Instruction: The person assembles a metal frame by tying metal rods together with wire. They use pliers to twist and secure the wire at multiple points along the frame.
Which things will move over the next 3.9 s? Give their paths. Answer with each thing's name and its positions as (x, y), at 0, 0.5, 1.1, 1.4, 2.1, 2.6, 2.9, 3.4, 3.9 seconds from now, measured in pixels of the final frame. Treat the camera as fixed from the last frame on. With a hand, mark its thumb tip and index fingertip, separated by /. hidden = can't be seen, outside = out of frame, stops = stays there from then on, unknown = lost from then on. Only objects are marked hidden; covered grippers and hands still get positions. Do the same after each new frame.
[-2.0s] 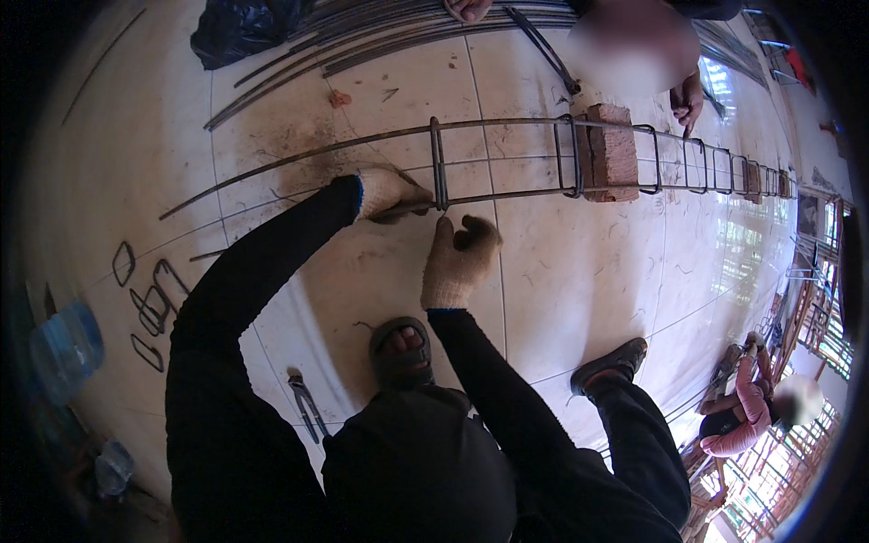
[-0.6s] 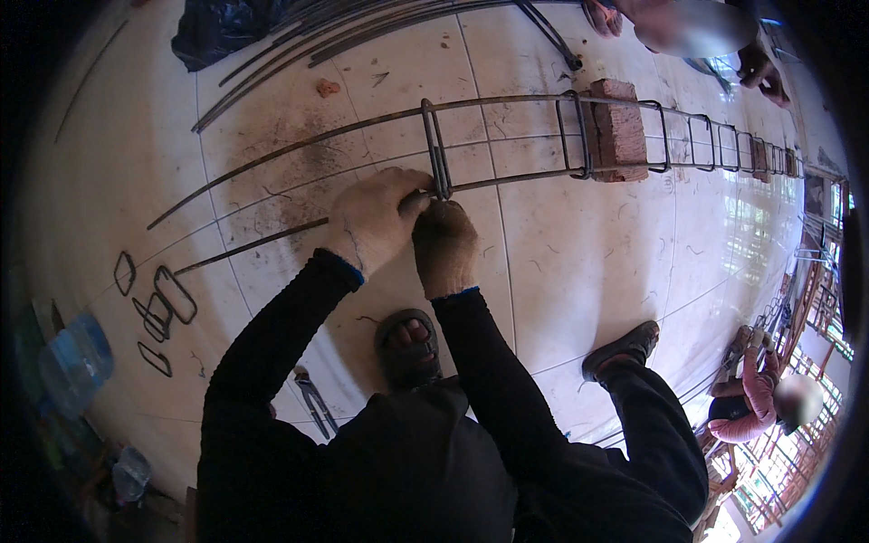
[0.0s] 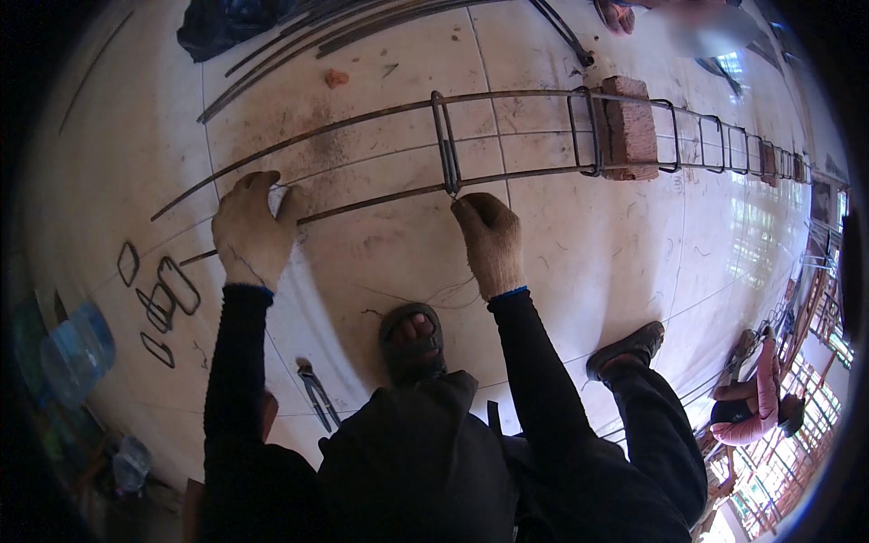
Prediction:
left hand: (301, 191)/(287, 175) (438, 193)/(432, 183) (437, 189)/(440, 180) (463, 180)/(452, 177) (455, 176)/(457, 174) (461, 168)/(457, 176) (464, 168)/(458, 176) (461, 168)/(454, 178) (451, 169)/(437, 173)
right hand: (459, 203)/(457, 206) (457, 208)/(449, 205) (454, 206)/(442, 206) (449, 212)/(437, 210) (448, 211)/(436, 208) (446, 203)/(467, 194) (447, 197)/(463, 189) (455, 212)/(444, 214) (467, 217)/(452, 221)

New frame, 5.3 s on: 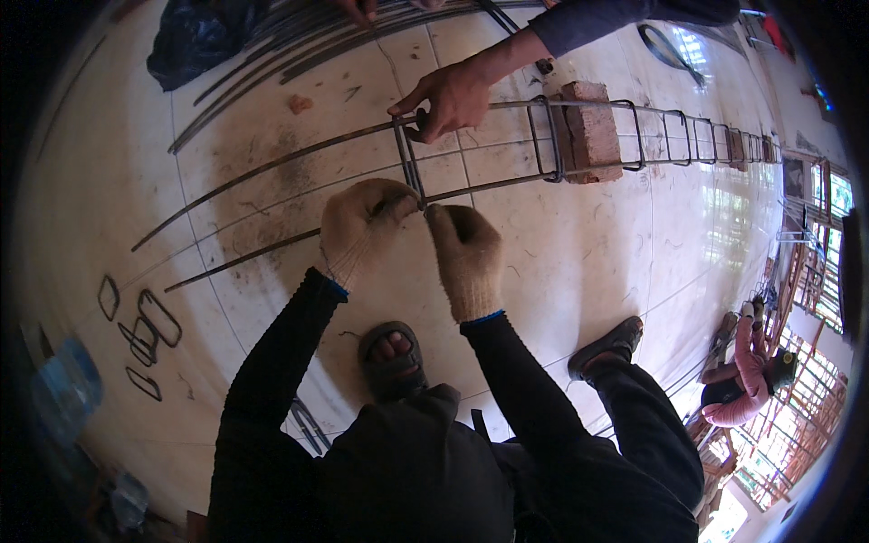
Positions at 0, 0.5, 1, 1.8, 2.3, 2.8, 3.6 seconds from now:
thin tie wire: (421, 208) (418, 204) (387, 221) (399, 196) (404, 218) (419, 220) (428, 212)
left hand: (407, 200)/(405, 197) (409, 196)/(407, 195) (411, 202)/(407, 195) (416, 186)/(416, 191) (418, 193)/(416, 190) (416, 199)/(419, 195) (417, 230)/(403, 223)
right hand: (431, 211)/(441, 213) (431, 223)/(416, 219) (458, 205)/(438, 216) (401, 225)/(403, 223) (433, 209)/(440, 186) (439, 174)/(433, 196) (441, 220)/(424, 214)

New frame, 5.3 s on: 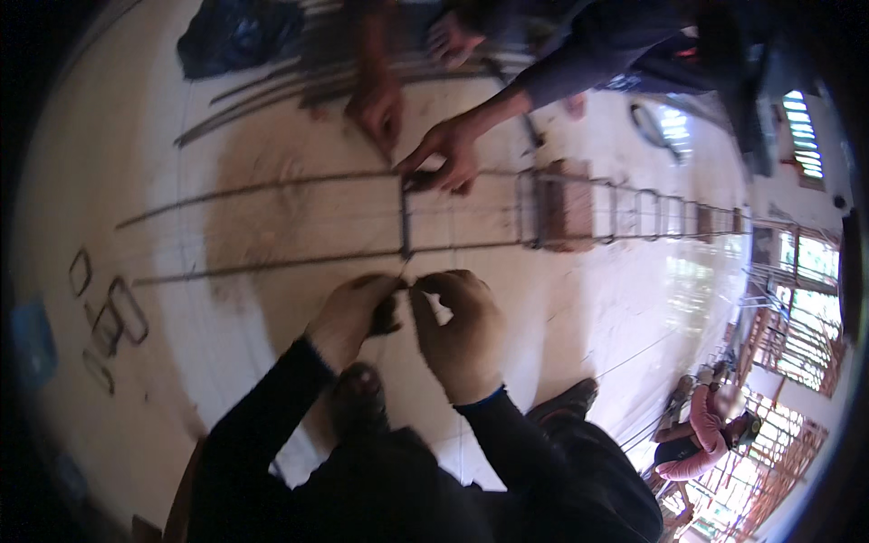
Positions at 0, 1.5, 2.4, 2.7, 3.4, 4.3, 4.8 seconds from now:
black steel pincer pliers: (266, 442) (266, 442) (266, 442) (267, 448) hidden (525, 387) (474, 362)
left hand: (390, 299)/(397, 294) (246, 328)/(244, 324) (295, 448)/(256, 450) (270, 431)/(261, 436) (162, 424)/(134, 444) (463, 347)/(451, 295) (397, 321)/(397, 343)
right hand: (410, 299)/(408, 285) (515, 379)/(518, 361) (338, 386)/(316, 373) (395, 363)/(377, 340) (777, 358)/(789, 335) (519, 411)/(498, 390) (491, 385)/(473, 367)

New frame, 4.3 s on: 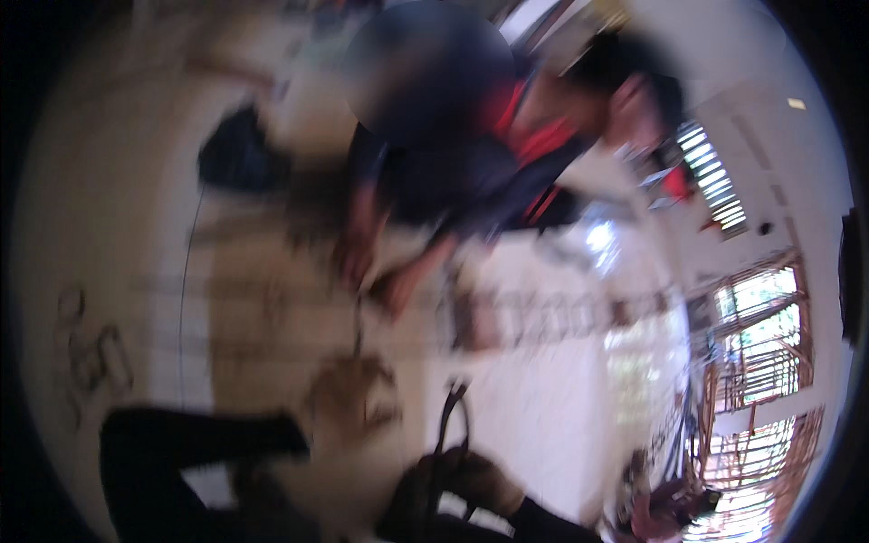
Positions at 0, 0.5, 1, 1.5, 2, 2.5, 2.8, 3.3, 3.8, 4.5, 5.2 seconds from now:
black steel pincer pliers: (448, 441) (412, 432) (379, 416) (375, 414) (372, 412) (371, 412) (369, 411) (366, 409) (366, 408) (373, 404) (375, 408)
thin tie wire: (346, 386) (348, 391) (349, 391) (346, 388) (346, 387) (347, 389) (346, 388) (347, 387) (350, 369) (352, 365) (354, 361)
left hand: (399, 418)/(388, 384) (350, 406)/(349, 427) (342, 432)/(350, 427) (342, 417)/(345, 425) (348, 407)/(345, 424) (349, 409)/(345, 426) (349, 409)/(346, 426) (350, 409)/(344, 426) (343, 374)/(353, 401) (378, 374)/(380, 394) (388, 383)/(393, 400)
right hand: (450, 471)/(432, 460) (425, 455)/(410, 445) (392, 434)/(371, 420) (378, 439)/(362, 418) (375, 422)/(357, 409) (369, 444)/(352, 419) (367, 443)/(356, 430) (361, 441)/(352, 423) (377, 392)/(362, 408) (371, 437)/(386, 415) (375, 438)/(365, 445)

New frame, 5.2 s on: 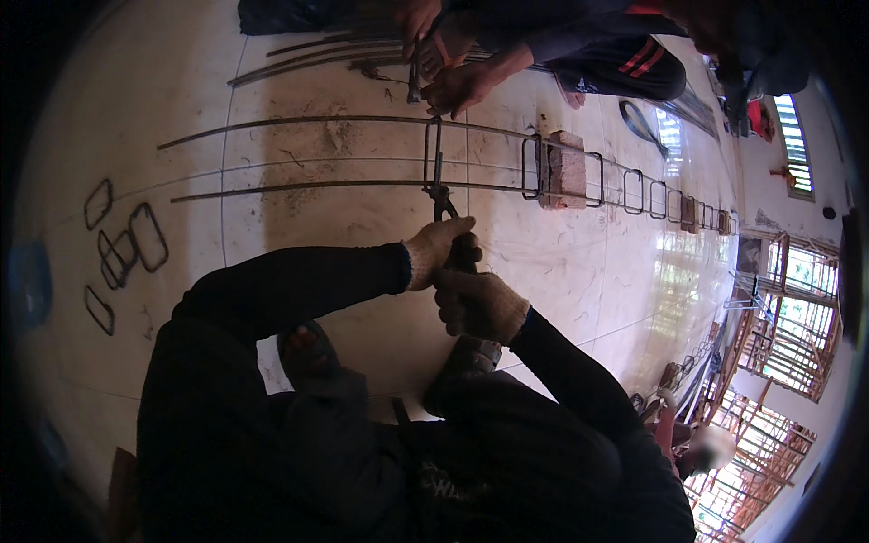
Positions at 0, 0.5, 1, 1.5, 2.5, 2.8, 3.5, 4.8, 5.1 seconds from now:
black steel pincer pliers: (452, 244) (433, 241) (416, 244) (447, 250) (458, 242) (463, 243) (455, 242) (448, 241) (440, 250)
thin tie wire: (429, 193) hidden hidden hidden (449, 303) (450, 305) hidden hidden hidden
left hand: (468, 218)/(472, 239) (445, 223)/(448, 243) (436, 228)/(428, 255) (433, 208)/(451, 232) (491, 242)/(473, 264) (472, 222)/(472, 258) (478, 222)/(473, 243) (474, 226)/(467, 245) (464, 228)/(448, 255)
right hand: (449, 280)/(436, 288) (434, 286)/(437, 262) (405, 281)/(397, 258) (460, 260)/(450, 279) (451, 285)/(454, 289) (466, 266)/(455, 286) (447, 287)/(443, 289) (442, 281)/(452, 291) (427, 291)/(421, 291)

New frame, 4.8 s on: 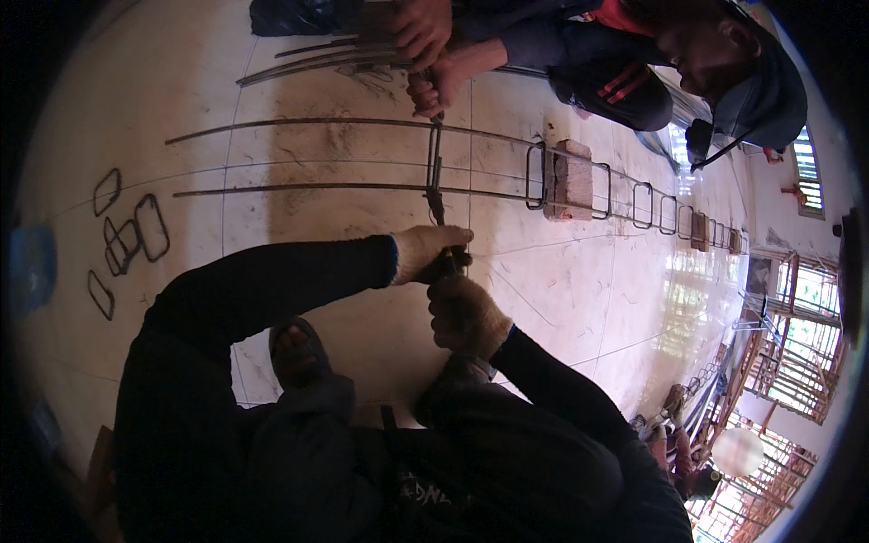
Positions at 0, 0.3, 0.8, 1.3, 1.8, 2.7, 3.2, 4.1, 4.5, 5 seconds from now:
black steel pincer pliers: (444, 247) (436, 257) (444, 281) (525, 284) stops
thin tie wire: hidden hidden (427, 219) (427, 226) (455, 260) (447, 266) (444, 299) (465, 246) (358, 314) hidden
left hand: (472, 233)/(466, 253) (462, 235)/(447, 263) (426, 232)/(426, 242) (414, 227)/(413, 251) (437, 266)/(428, 274) (442, 279)/(436, 274) (442, 290)/(435, 290) (435, 279)/(435, 280) (301, 311)/(301, 304) (174, 235)/(162, 238)
right hand: (435, 288)/(446, 299) (419, 298)/(415, 298) (447, 325)/(430, 299) (520, 311)/(528, 294) (470, 277)/(480, 251) (450, 304)/(447, 300) (451, 345)/(436, 336) (553, 242)/(548, 248) (469, 350)/(472, 341) (477, 335)/(479, 331)

